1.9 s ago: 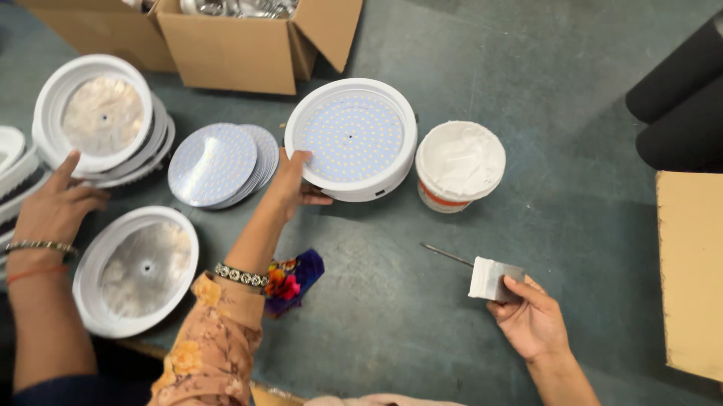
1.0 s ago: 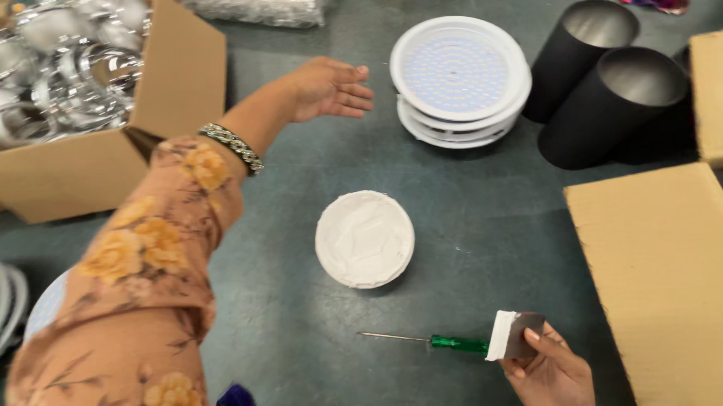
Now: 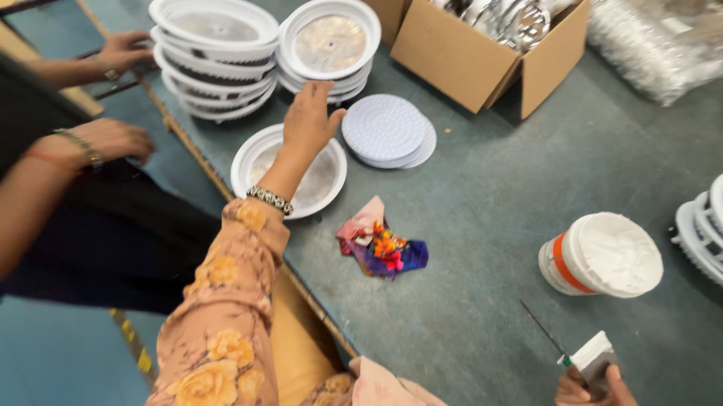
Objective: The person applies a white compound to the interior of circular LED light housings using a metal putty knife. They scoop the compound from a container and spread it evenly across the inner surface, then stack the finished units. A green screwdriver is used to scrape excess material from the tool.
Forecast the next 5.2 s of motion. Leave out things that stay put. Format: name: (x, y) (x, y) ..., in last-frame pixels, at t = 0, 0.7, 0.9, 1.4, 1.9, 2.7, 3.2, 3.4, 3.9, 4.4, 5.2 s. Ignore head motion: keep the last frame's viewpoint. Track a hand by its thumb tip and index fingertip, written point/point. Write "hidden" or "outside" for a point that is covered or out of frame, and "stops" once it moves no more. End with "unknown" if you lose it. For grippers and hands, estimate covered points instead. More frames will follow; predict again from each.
flat metal putty knife: (596, 361) (597, 372) (597, 376) (547, 354) (481, 329) (501, 383) (494, 318) (489, 319) (487, 322) (488, 322) (449, 318)
round white light housing: (329, 38) (350, 61) (419, 176) (490, 335) (484, 360) (476, 352) (471, 351) (469, 351) (469, 351) (468, 351) (463, 350)
left hand: (346, 113)/(335, 83) (354, 103)/(356, 91) (382, 223)/(396, 212) (453, 351)/(463, 320) (452, 303)/(456, 296) (445, 298)/(448, 292) (439, 305)/(445, 296) (438, 307)/(445, 297) (438, 307)/(444, 298) (439, 308)/(446, 298) (433, 302)/(445, 296)

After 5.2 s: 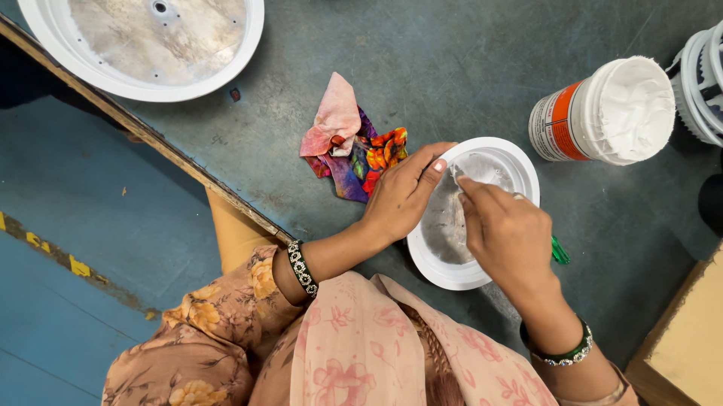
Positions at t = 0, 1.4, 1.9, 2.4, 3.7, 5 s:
flat metal putty knife: (460, 178) (494, 206) (462, 198) (456, 193) (526, 253) (699, 109)
right hand: (463, 199)/(460, 181) (505, 213)/(496, 199) (477, 216)/(465, 197) (472, 216)/(456, 195) (557, 266)/(528, 251) (707, 106)/(722, 89)

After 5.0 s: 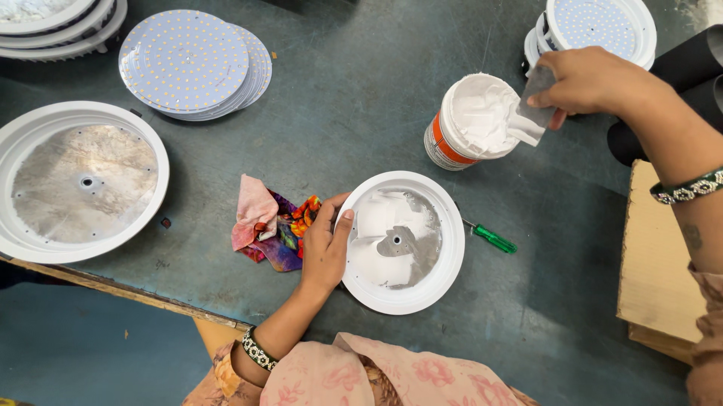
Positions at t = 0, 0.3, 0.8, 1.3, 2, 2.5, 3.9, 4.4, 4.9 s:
flat metal putty knife: (534, 104) (529, 117) (516, 111) (514, 85) (410, 222) (410, 213) (415, 215) (409, 259) (409, 235)
right hand: (536, 101)/(544, 84) (532, 109)/(532, 102) (511, 110)/(507, 110) (516, 81)/(511, 84) (421, 248)/(406, 231) (430, 229)/(415, 217) (427, 235)/(417, 222) (428, 274)/(409, 259) (428, 251)/(409, 238)

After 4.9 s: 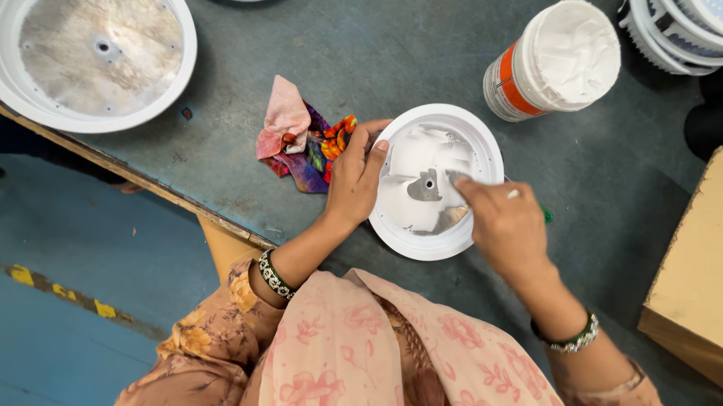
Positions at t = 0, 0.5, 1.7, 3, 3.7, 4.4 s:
flat metal putty knife: (458, 180) (465, 162) (442, 223) (393, 208) (432, 163) (400, 195)
right hand: (475, 201)/(458, 184) (484, 187)/(473, 169) (471, 238)/(447, 218) (414, 233)/(392, 213) (450, 180)/(431, 166) (427, 216)/(401, 196)

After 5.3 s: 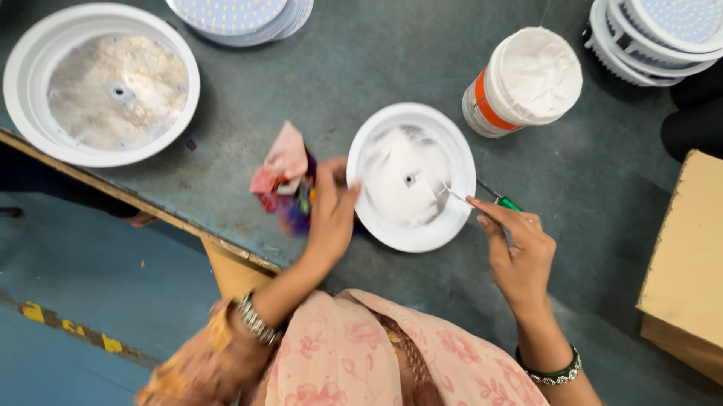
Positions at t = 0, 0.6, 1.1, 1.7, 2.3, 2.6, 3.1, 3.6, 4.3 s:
flat metal putty knife: (461, 197) (446, 184) (446, 183) (445, 243) (439, 250) (484, 208) (477, 204) (601, 89) (559, 59)
round white light housing: (411, 177) (425, 210) (424, 204) (419, 205) (418, 206) (430, 238) stops
round LED board: (229, 10) (229, 10) (229, 10) (229, 10) (229, 10) (229, 10) (229, 10) outside (228, 109)
left hand: (359, 181)/(353, 165) (385, 168)/(382, 157) (381, 166)/(381, 154) (376, 167)/(376, 154) (377, 163)/(374, 150) (327, 147)/(314, 120) (262, 52)/outside (279, 39)/outside (169, 120)/(183, 94)
right hand: (481, 218)/(475, 200) (470, 197)/(448, 186) (469, 199)/(454, 184) (478, 253)/(451, 234) (474, 260)/(450, 243) (485, 212)/(489, 202) (487, 210)/(487, 195) (612, 98)/(606, 75) (578, 61)/(561, 56)

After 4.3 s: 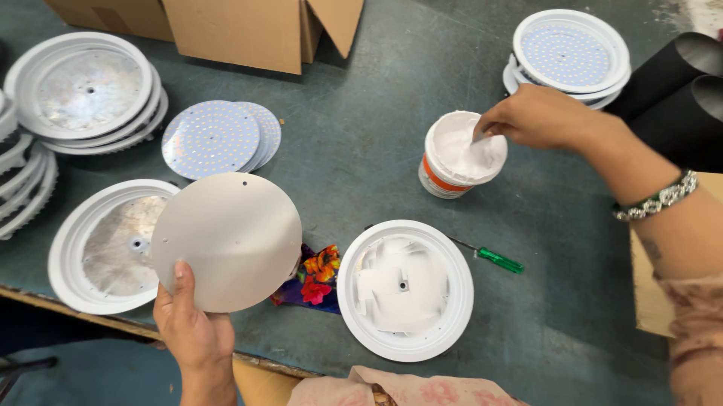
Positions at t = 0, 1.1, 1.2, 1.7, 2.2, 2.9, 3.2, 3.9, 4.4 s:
flat metal putty knife: (479, 138) (495, 204) (474, 217) (379, 254) (416, 273) (379, 289) (382, 297) (317, 290) (284, 304)
round LED board: (226, 242) (395, 258) (393, 259) (370, 275) (366, 275) (357, 253) (352, 254) (300, 246) (285, 255)
green-handled screwdriver: (482, 253) (482, 253) (482, 253) (482, 253) (482, 253) (482, 253) (482, 253) (449, 230) (306, 221)
left hand: (182, 265)/(192, 241) (348, 254)/(378, 242) (347, 255)/(379, 242) (313, 267)/(348, 249) (298, 260)/(337, 244) (295, 254)/(328, 233) (294, 252)/(317, 231) (244, 256)/(264, 238) (242, 245)/(248, 242)
right hand: (493, 137)/(481, 134) (502, 199)/(497, 190) (484, 219)/(477, 205) (419, 273)/(386, 259) (453, 287)/(425, 281) (410, 328)/(394, 292) (503, 266)/(511, 239) (486, 227)/(506, 211) (317, 208)/(320, 187)

